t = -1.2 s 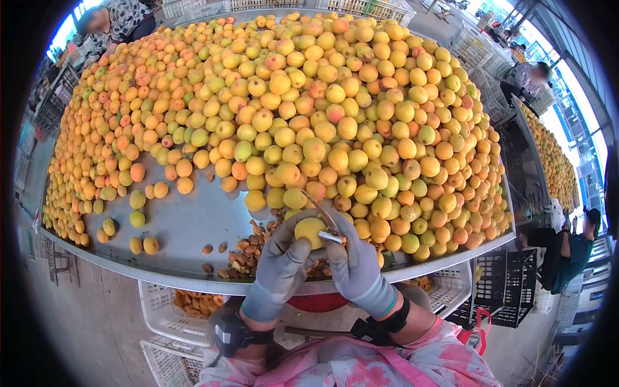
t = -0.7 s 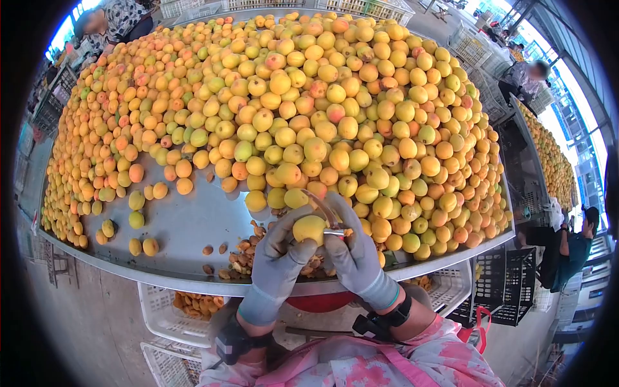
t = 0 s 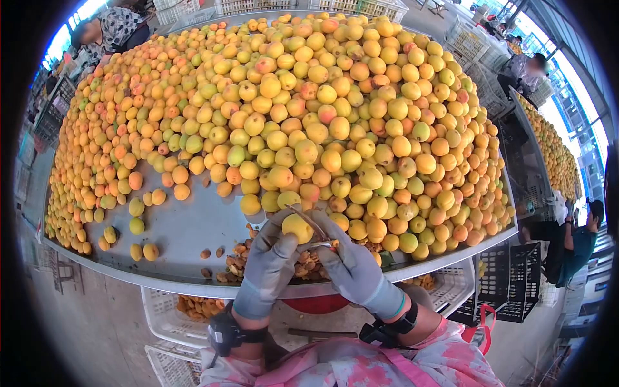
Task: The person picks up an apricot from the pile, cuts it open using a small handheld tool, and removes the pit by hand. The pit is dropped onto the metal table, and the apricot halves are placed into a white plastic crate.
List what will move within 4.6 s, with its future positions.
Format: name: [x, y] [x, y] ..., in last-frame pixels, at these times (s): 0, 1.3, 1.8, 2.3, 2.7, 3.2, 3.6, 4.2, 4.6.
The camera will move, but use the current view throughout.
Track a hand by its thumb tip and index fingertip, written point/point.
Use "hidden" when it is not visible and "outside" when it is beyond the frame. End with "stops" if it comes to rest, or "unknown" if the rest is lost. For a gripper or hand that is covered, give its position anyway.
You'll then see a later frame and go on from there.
yellow apricot: [297, 228] [299, 230] [303, 228] [300, 226] [297, 226] [296, 229] [293, 235] [304, 246] [317, 255]
small red-handled curved knife: [323, 237] [321, 243] [323, 241] [319, 240] [315, 240] [311, 244] hidden hidden hidden
left hand: [290, 237]/[295, 206] [301, 241]/[307, 218] [305, 239]/[309, 219] [300, 235]/[302, 214] [298, 233]/[291, 211] [294, 235]/[284, 214] [311, 239]/[296, 224] [323, 249]/[318, 245] [323, 263]/[322, 260]
right hand: [320, 254]/[322, 213] [315, 258]/[321, 211] [316, 254]/[324, 212] [310, 251]/[319, 210] [306, 253]/[316, 210] [302, 254]/[311, 211] [307, 262]/[309, 216] [311, 273]/[303, 225] [322, 278]/[305, 239]

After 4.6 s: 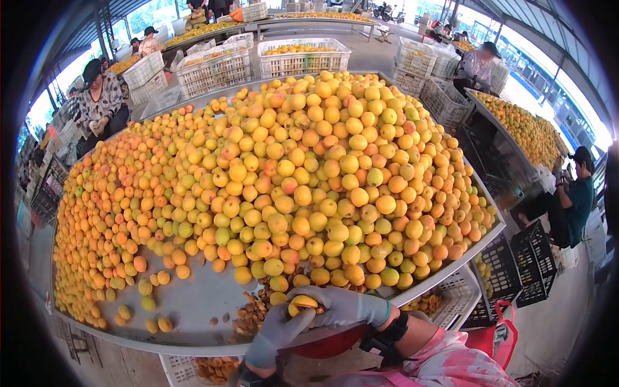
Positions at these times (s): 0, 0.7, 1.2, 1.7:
yellow apricot: [303, 306] [269, 285] [272, 287] [306, 307]
small red-handled curved knife: hidden [318, 290] [301, 298] [340, 265]
left hand: [309, 311]/[310, 310] [266, 286]/[275, 271] [273, 285]/[282, 273] [306, 306]/[310, 297]
right hand: [309, 324]/[289, 295] [304, 293]/[296, 269] [293, 307]/[286, 277] [332, 251]/[331, 228]

